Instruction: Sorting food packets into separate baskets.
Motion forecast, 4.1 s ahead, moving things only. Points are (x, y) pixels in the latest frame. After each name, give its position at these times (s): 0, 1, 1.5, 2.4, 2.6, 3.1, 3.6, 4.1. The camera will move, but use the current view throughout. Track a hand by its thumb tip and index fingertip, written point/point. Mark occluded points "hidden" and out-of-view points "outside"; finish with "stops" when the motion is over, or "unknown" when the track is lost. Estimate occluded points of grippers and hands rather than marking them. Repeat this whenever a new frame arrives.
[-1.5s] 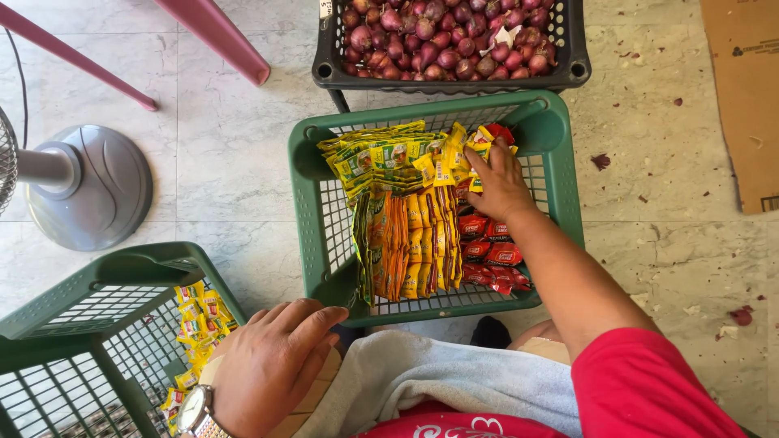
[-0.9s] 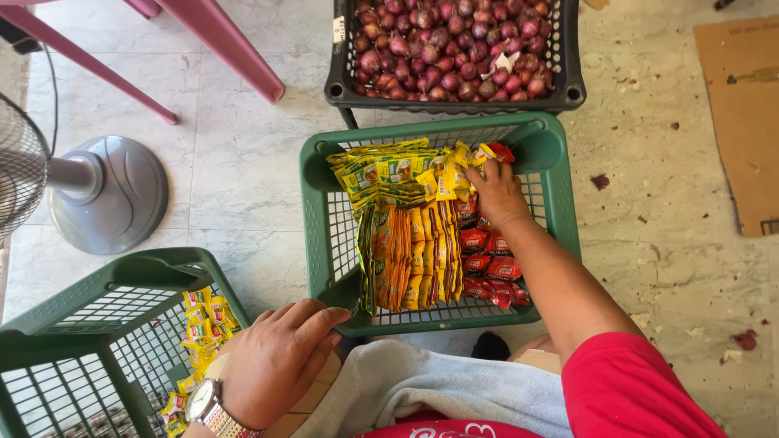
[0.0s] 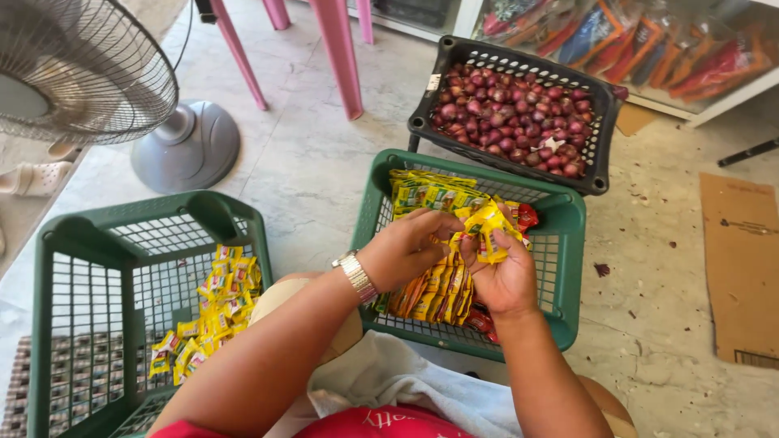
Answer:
bunch of yellow seasoning packets: (487, 230) (446, 262) (435, 265) (419, 278) (415, 279) (407, 279) (414, 287) (429, 298)
left hand: (441, 253)/(456, 229) (420, 254)/(432, 234) (408, 257)/(425, 234) (265, 271)/(269, 249) (348, 272)/(359, 251) (393, 291)/(400, 268) (398, 294)/(403, 271) (420, 306)/(431, 273)
right hand: (496, 235)/(498, 205) (445, 259)/(446, 244) (448, 261)/(441, 243) (430, 282)/(417, 244) (422, 286)/(416, 245) (426, 293)/(406, 246) (422, 271)/(417, 257) (438, 278)/(423, 260)

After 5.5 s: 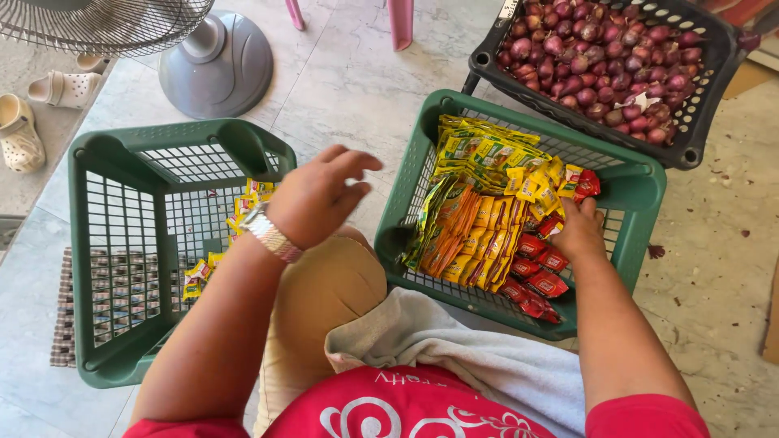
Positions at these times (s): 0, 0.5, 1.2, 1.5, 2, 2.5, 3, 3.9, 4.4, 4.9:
yellow seasoning cube packet: hidden hidden (550, 232) (550, 232) (548, 233) (553, 230) (525, 187) (478, 214) (487, 202) (282, 211)
left hand: (368, 188)/(376, 170) (429, 222)/(444, 209) (425, 222)/(434, 211) (424, 221)/(435, 211) (423, 221)/(436, 209) (422, 222)/(435, 212) (441, 220)/(459, 200) (453, 207)/(476, 168) (479, 218)/(495, 186) (284, 219)/(285, 206)
right hand: (553, 241)/(564, 199) (560, 237)/(558, 216) (575, 222)/(573, 208) (558, 246)/(554, 216) (559, 246)/(549, 225) (563, 235)/(566, 229) (541, 200)/(552, 196) (497, 209)/(493, 197) (493, 216)/(492, 198) (520, 236)/(519, 227)

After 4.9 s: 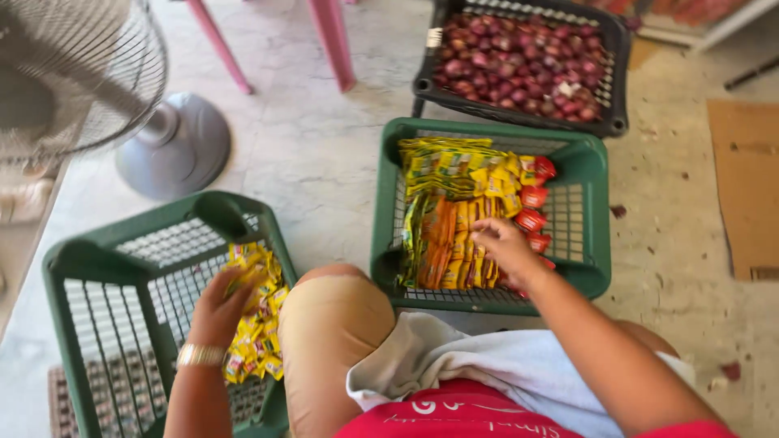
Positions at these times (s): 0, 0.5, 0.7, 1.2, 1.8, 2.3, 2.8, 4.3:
small yellow seasoning packet: hidden hidden hidden hidden hidden (507, 193) (541, 162) (267, 282)
left hand: (249, 287)/(247, 274) (273, 264)/(274, 244) (334, 215)/(340, 191) (442, 235)/(453, 223) (435, 234)/(443, 222) (427, 234)/(435, 222) (436, 233)/(445, 221) (243, 334)/(237, 313)
right hand: (474, 236)/(471, 228) (523, 201)/(528, 193) (518, 211)/(530, 194) (523, 218)/(529, 193) (522, 214)/(529, 188) (533, 203)/(535, 192) (562, 168)/(569, 154) (220, 327)/(209, 322)

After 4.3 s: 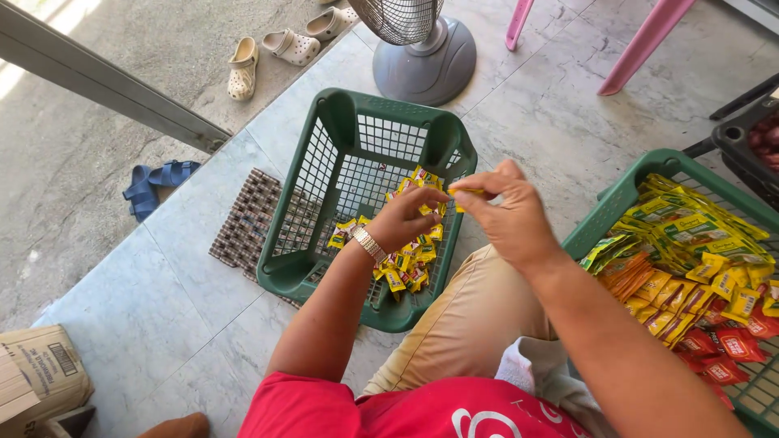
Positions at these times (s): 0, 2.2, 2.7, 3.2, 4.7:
small yellow seasoning packet: (464, 193) (510, 243) (498, 214) hidden hidden
strip of yellow seasoning packets: hidden hidden (755, 258) (769, 262) outside
left hand: (437, 218)/(442, 200) (512, 224)/(523, 218) (496, 240)/(511, 237) (483, 235)/(497, 233) (774, 254)/outside
right hand: (461, 200)/(458, 190) outside (773, 345)/outside (748, 293)/(775, 253) outside

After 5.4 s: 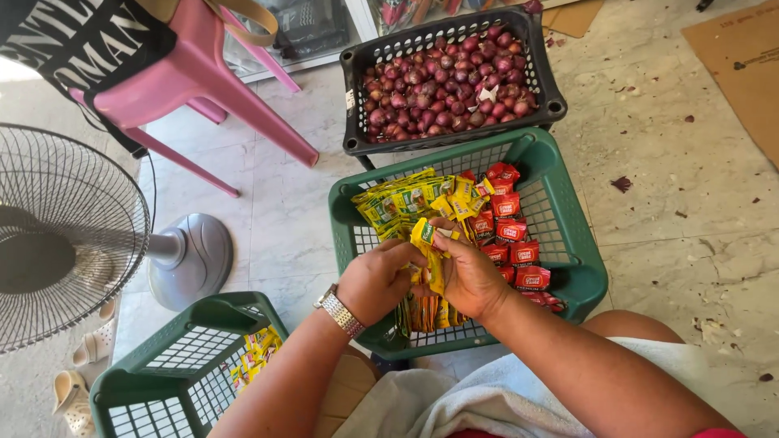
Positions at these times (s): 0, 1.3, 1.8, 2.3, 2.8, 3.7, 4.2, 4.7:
strip of yellow seasoning packets: (430, 249) (363, 314) (238, 351) (235, 368) (243, 365) (217, 366) hidden hidden
left hand: (407, 274)/(419, 264) (244, 367)/(247, 352) (203, 388)/(207, 369) (212, 384)/(219, 370) (206, 389)/(204, 381) (230, 379)/(232, 366) (250, 407)/(249, 394) (215, 305)/(214, 290)
right hand: (441, 234)/(433, 223) (367, 311)/(362, 292) (219, 343)/(219, 333) (207, 384)/(203, 373) (213, 358)/(206, 350) (208, 368)/(201, 355) (184, 368)/(177, 363) (450, 187)/(461, 176)

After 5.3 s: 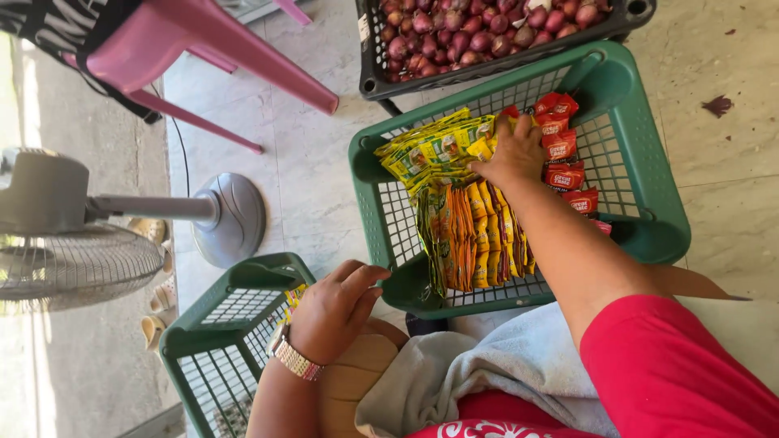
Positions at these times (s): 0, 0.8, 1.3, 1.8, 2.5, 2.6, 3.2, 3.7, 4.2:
handful of yellow seasoning packets: (486, 146) (500, 126) (417, 273) (401, 295) (341, 329) (266, 360) (252, 378) (247, 381) (228, 385)
left hand: (376, 292)/(385, 277) (369, 294)/(378, 279) (368, 305)/(364, 275) (362, 309)/(365, 292) (276, 392)/(271, 385) (283, 389)/(278, 382) (241, 401)/(245, 383) (250, 399)/(247, 384) (261, 406)/(260, 392)
right hand: (474, 169)/(502, 119) (508, 133)/(505, 108) (431, 282)/(415, 252) (414, 299)/(387, 269) (343, 330)/(326, 313) (265, 365)/(252, 346) (232, 395)/(228, 382) (236, 403)/(236, 392) (215, 410)/(219, 400)

